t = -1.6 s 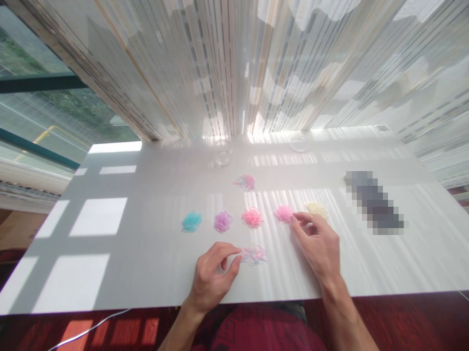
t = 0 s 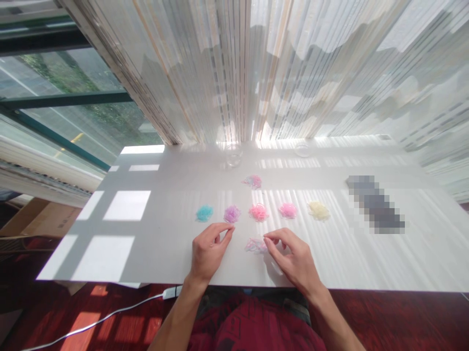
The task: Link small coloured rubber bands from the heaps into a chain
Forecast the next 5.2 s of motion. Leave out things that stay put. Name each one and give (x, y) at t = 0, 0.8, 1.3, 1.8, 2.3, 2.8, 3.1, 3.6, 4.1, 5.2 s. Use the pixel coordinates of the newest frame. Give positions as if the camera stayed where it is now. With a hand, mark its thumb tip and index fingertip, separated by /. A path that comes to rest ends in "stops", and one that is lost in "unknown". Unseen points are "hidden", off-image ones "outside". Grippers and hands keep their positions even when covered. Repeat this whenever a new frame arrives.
left hand: (230, 230)/(233, 230) (235, 221)/(235, 221) (237, 233)/(237, 229) (251, 246)/(253, 244) (258, 249)/(260, 243) (258, 255)/(260, 241) (260, 248)/(261, 239) (260, 254)/(264, 250) (258, 255)/(261, 253) (259, 247)/(260, 246)
right hand: (267, 239)/(265, 241) (281, 239)/(278, 242) (280, 240)/(277, 242) (270, 247)/(267, 249) (272, 249)/(270, 249) (275, 247)/(274, 252) (275, 248)/(274, 251) (274, 252)/(271, 253) (272, 255)/(269, 253) (274, 247)/(270, 248)

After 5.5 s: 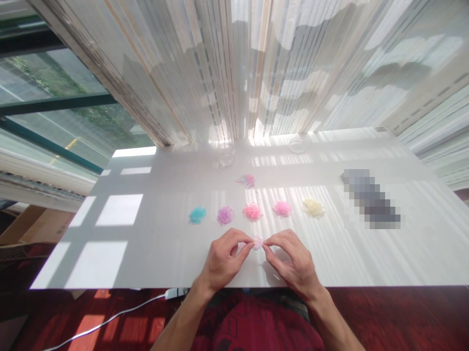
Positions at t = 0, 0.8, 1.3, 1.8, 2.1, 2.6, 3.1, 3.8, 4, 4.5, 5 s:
left hand: (251, 244)/(253, 243) (246, 217)/(248, 218) (248, 215)/(249, 215) (248, 216)/(249, 216) (248, 217)/(250, 216) (217, 218)/(218, 218) (219, 224)/(221, 223) (213, 223)/(217, 222) (214, 224)/(219, 224) (241, 232)/(245, 234) (248, 236)/(252, 236)
right hand: (267, 244)/(264, 246) (271, 233)/(268, 232) (271, 233)/(267, 234) (271, 233)/(267, 234) (271, 233)/(266, 234) (270, 233)/(266, 235) (269, 233)/(265, 235) (268, 233)/(264, 235) (268, 233)/(264, 235) (264, 241)/(263, 236) (267, 238)/(265, 238)

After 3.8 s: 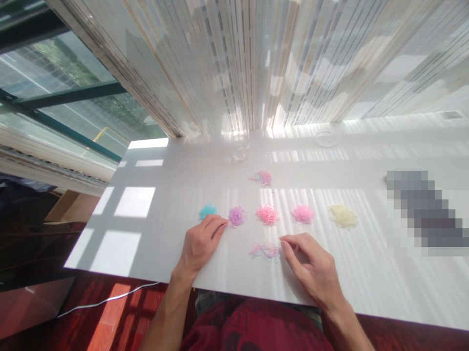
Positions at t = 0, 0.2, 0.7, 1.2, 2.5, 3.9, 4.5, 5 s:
left hand: (223, 225)/(228, 224) (224, 227)/(229, 227) (254, 240)/(258, 242) (262, 244)/(266, 245) (263, 240)/(267, 240) (264, 239)/(267, 241) (264, 240)/(267, 242) (260, 239)/(266, 240)
right hand: (286, 243)/(281, 245) (285, 243)/(280, 245) (281, 252)/(280, 247) (284, 250)/(281, 250) (319, 218)/(316, 218) (324, 217)/(321, 216) (322, 219)/(315, 209) (328, 219)/(321, 213)

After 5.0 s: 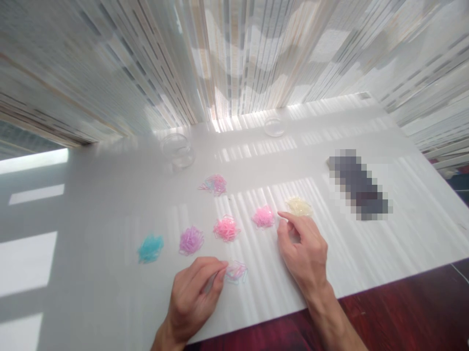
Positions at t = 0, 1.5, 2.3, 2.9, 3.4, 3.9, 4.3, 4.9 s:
left hand: (219, 269)/(225, 268) (215, 301)/(222, 295) (221, 302)/(226, 296) (202, 281)/(206, 276) (217, 258)/(221, 254) (214, 261)/(216, 257) (219, 260)/(221, 255) (198, 272)/(201, 270)
right hand: (286, 221)/(279, 216) (238, 298)/(233, 292) (238, 301)/(231, 303) (245, 290)/(238, 289) (236, 257)/(230, 257) (279, 222)/(277, 222) (267, 232)/(264, 233) (222, 263)/(215, 267)

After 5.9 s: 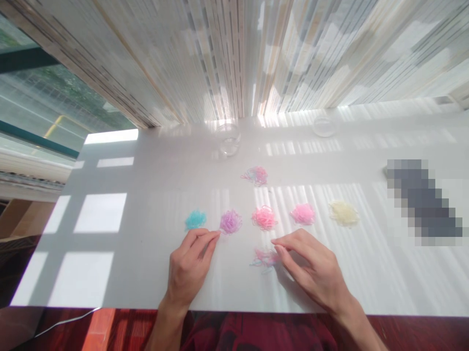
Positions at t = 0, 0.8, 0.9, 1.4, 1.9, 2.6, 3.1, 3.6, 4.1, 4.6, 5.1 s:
small tangle of mixed-colour rubber bands: (265, 257) (265, 257) (265, 257) (265, 254) (266, 260) (270, 265) (273, 265) (271, 256) (266, 260) stops
left hand: (214, 239)/(219, 236) (218, 250)/(221, 241) (236, 262)/(238, 251) (256, 257)/(259, 254) (260, 268)/(267, 262) (267, 278)/(272, 276) (271, 271)/(277, 269) (270, 256)/(274, 254) (264, 245)/(269, 245) (257, 257)/(259, 256) (238, 261)/(241, 262)
right hand: (281, 246)/(273, 246) (286, 258)/(281, 256) (287, 265)/(281, 261) (275, 269)/(273, 262) (276, 277)/(271, 270) (283, 278)/(278, 283) (287, 274)/(283, 275) (287, 257)/(283, 260) (286, 246)/(284, 250) (320, 233)/(315, 235) (326, 221)/(322, 222)

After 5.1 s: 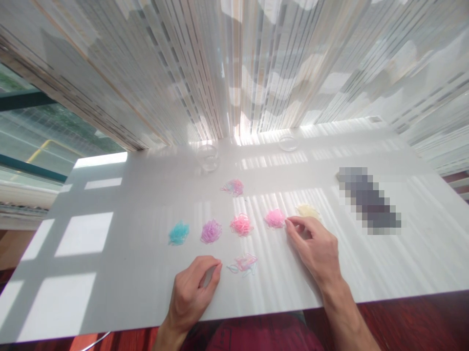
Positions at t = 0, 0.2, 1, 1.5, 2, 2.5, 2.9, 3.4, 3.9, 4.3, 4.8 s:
small tangle of mixed-colour rubber bands: (243, 264) (243, 264) (243, 264) (243, 264) (243, 264) (243, 264) (238, 276) (239, 275) (241, 280) stops
left hand: (217, 266)/(220, 267) (216, 266)/(220, 267) (216, 266)/(219, 266) (216, 265)/(219, 266) (218, 265)/(221, 263) (224, 272)/(228, 269) (226, 284)/(231, 281) (234, 289)/(239, 285) (225, 279)/(228, 274) (232, 275)/(233, 268) (233, 276)/(236, 270)
right hand: (290, 222)/(288, 223) (291, 220)/(289, 222) (295, 214)/(293, 218) (293, 212)/(291, 215) (301, 214)/(297, 213) (263, 274)/(257, 266) (247, 285)/(239, 279) (248, 287)/(237, 287) (256, 275)/(250, 273) (250, 274)/(241, 270) (249, 277)/(245, 278)

